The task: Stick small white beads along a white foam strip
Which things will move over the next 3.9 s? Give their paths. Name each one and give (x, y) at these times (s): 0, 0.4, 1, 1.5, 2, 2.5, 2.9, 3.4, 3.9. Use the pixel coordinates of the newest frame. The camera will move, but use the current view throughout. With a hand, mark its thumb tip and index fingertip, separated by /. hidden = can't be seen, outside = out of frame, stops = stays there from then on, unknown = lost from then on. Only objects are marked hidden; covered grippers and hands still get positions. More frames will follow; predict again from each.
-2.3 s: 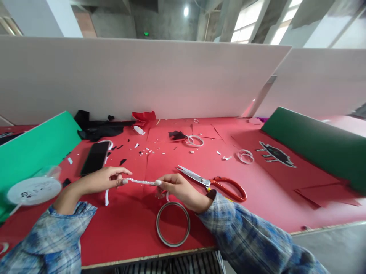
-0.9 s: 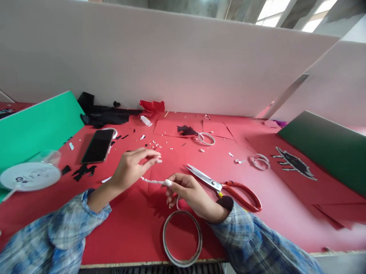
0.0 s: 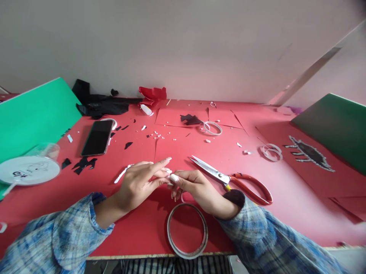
white foam strip: (163, 172) (155, 165) (172, 172) (164, 167) (163, 178) (156, 171) (166, 174) (167, 174) (166, 179)
small white bead: (133, 173) (117, 185) stops
left hand: (167, 177)/(173, 161) (166, 182)/(181, 170) (168, 180)/(167, 156) (158, 165)/(161, 164) (166, 169)/(164, 175) (156, 163)/(156, 162) (161, 177)/(163, 172) (160, 175)/(166, 174) (160, 178)/(169, 176)
right hand: (171, 176)/(168, 190) (173, 177)/(172, 191) (174, 173)/(165, 185) (171, 178)/(168, 185) (172, 175)/(171, 188) (172, 174)/(170, 182) (172, 174)/(172, 186) (172, 174)/(171, 186) (170, 178)/(169, 191)

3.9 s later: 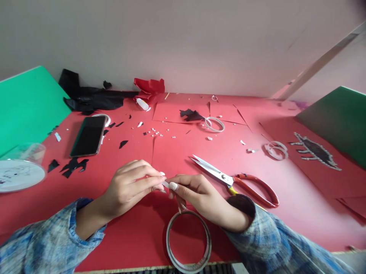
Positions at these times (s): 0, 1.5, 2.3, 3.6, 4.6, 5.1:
white foam strip: (165, 184) (159, 165) (147, 174) (115, 172) (152, 170) (158, 169)
small white bead: (112, 188) (112, 188) (112, 188) (112, 188) (151, 152) (154, 162)
left hand: (158, 183)/(168, 182) (104, 130)/(79, 111) (127, 169)/(133, 166) (103, 187)/(104, 194) (146, 156)/(150, 151) (148, 165)/(153, 161)
right hand: (170, 184)/(168, 197) (165, 201)/(165, 210) (174, 189)/(168, 196) (151, 187)/(147, 193) (163, 175)/(167, 173) (163, 175)/(168, 178)

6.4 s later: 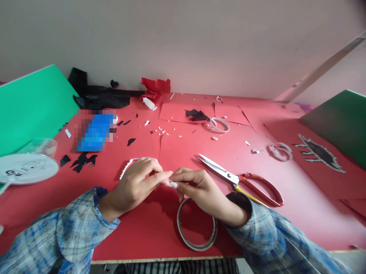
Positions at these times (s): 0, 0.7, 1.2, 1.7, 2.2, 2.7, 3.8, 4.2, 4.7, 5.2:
white foam strip: (169, 181) (163, 171) (168, 171) (170, 174) (171, 178) (165, 174) (166, 178) (154, 171) (134, 170) (143, 163)
left hand: (163, 177)/(175, 175) (155, 166)/(164, 152) (161, 172)/(165, 161) (158, 174)/(170, 170) (161, 176)/(173, 174) (160, 171)/(168, 169) (159, 176)/(170, 175) (158, 177)/(170, 176) (166, 180)/(177, 168) (153, 133)/(151, 127)
right hand: (170, 185)/(163, 186) (175, 179)/(170, 183) (175, 175)/(175, 179) (173, 178)/(172, 182) (172, 180)/(171, 187) (172, 180)/(169, 184) (175, 178)/(170, 187) (176, 178)/(171, 187) (174, 176)/(175, 185) (172, 176)/(170, 185)

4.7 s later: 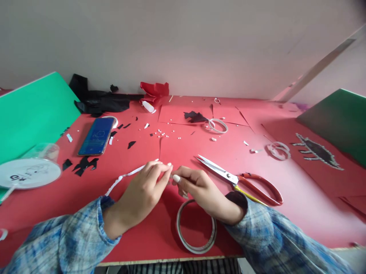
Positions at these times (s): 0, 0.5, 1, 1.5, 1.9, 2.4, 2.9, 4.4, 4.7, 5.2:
white foam strip: (134, 172) (143, 165) (152, 159) (153, 163) (152, 161) (161, 165) (171, 169) (151, 152) stops
small white bead: hidden hidden hidden (158, 133) (154, 129) (158, 154) (167, 163) hidden hidden hidden
left hand: (166, 182)/(176, 170) (153, 136)/(151, 130) (159, 130)/(159, 132) (154, 132)/(153, 133) (152, 130)/(150, 132) (159, 155)/(156, 156) (163, 165)/(162, 170) (167, 177)/(177, 170) (165, 170)/(172, 164) (153, 131)/(151, 131)
right hand: (173, 177)/(175, 186) (172, 177)/(170, 186) (172, 179)/(164, 188) (170, 182)/(164, 190) (172, 179)/(166, 187) (174, 172)/(172, 179) (176, 170)/(173, 179) (175, 173)/(175, 183) (174, 168)/(176, 179) (177, 169)/(174, 181)

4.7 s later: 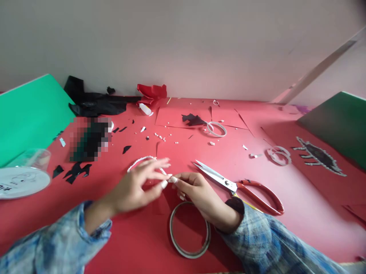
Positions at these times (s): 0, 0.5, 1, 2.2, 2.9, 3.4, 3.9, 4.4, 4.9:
white foam strip: (146, 158) (147, 159) (147, 161) (146, 161) (147, 161) (169, 180) (168, 181) (144, 162) (146, 162)
small white bead: hidden hidden hidden (144, 127) (144, 131) (169, 178) hidden hidden hidden
left hand: (160, 179)/(168, 171) (150, 135)/(148, 135) (149, 131)/(146, 132) (146, 127)/(147, 129) (146, 137)/(144, 136) (163, 177)/(169, 176) (159, 179)/(174, 174) (162, 179)/(175, 176) (172, 189)/(182, 173)
right hand: (169, 177)/(172, 188) (171, 179)/(169, 190) (171, 180)/(172, 192) (170, 181)/(169, 189) (172, 179)/(170, 188) (171, 179)/(171, 189) (171, 179)/(172, 191) (171, 180)/(173, 193) (178, 173)/(179, 183)

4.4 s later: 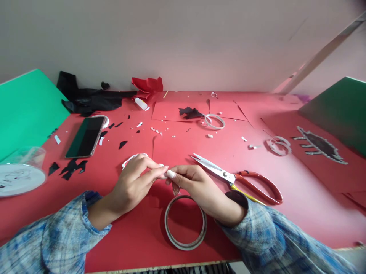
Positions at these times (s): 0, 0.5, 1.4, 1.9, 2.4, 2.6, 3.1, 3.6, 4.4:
white foam strip: (137, 155) (140, 155) (153, 171) (149, 170) (139, 175) (142, 176) (140, 176) (142, 180) (163, 177)
roll of white tape: (185, 222) (185, 218) (181, 212) (182, 220) (184, 226) stops
small white bead: hidden hidden hidden hidden hidden hidden (156, 126) (157, 163) (165, 174)
left hand: (157, 172)/(170, 169) (167, 181)/(177, 165) (140, 164)/(158, 164) (135, 172)/(146, 166) (159, 131)/(157, 130) (157, 130)/(155, 131) (154, 125)/(157, 126) (156, 165)/(156, 164) (160, 173)/(168, 174)
right hand: (166, 172)/(169, 185) (173, 165)/(174, 175) (163, 183)/(165, 182) (169, 173)/(168, 185) (164, 186)/(160, 190) (165, 185)/(160, 190) (165, 179)/(163, 184) (167, 176)/(163, 183) (164, 181)/(159, 182)

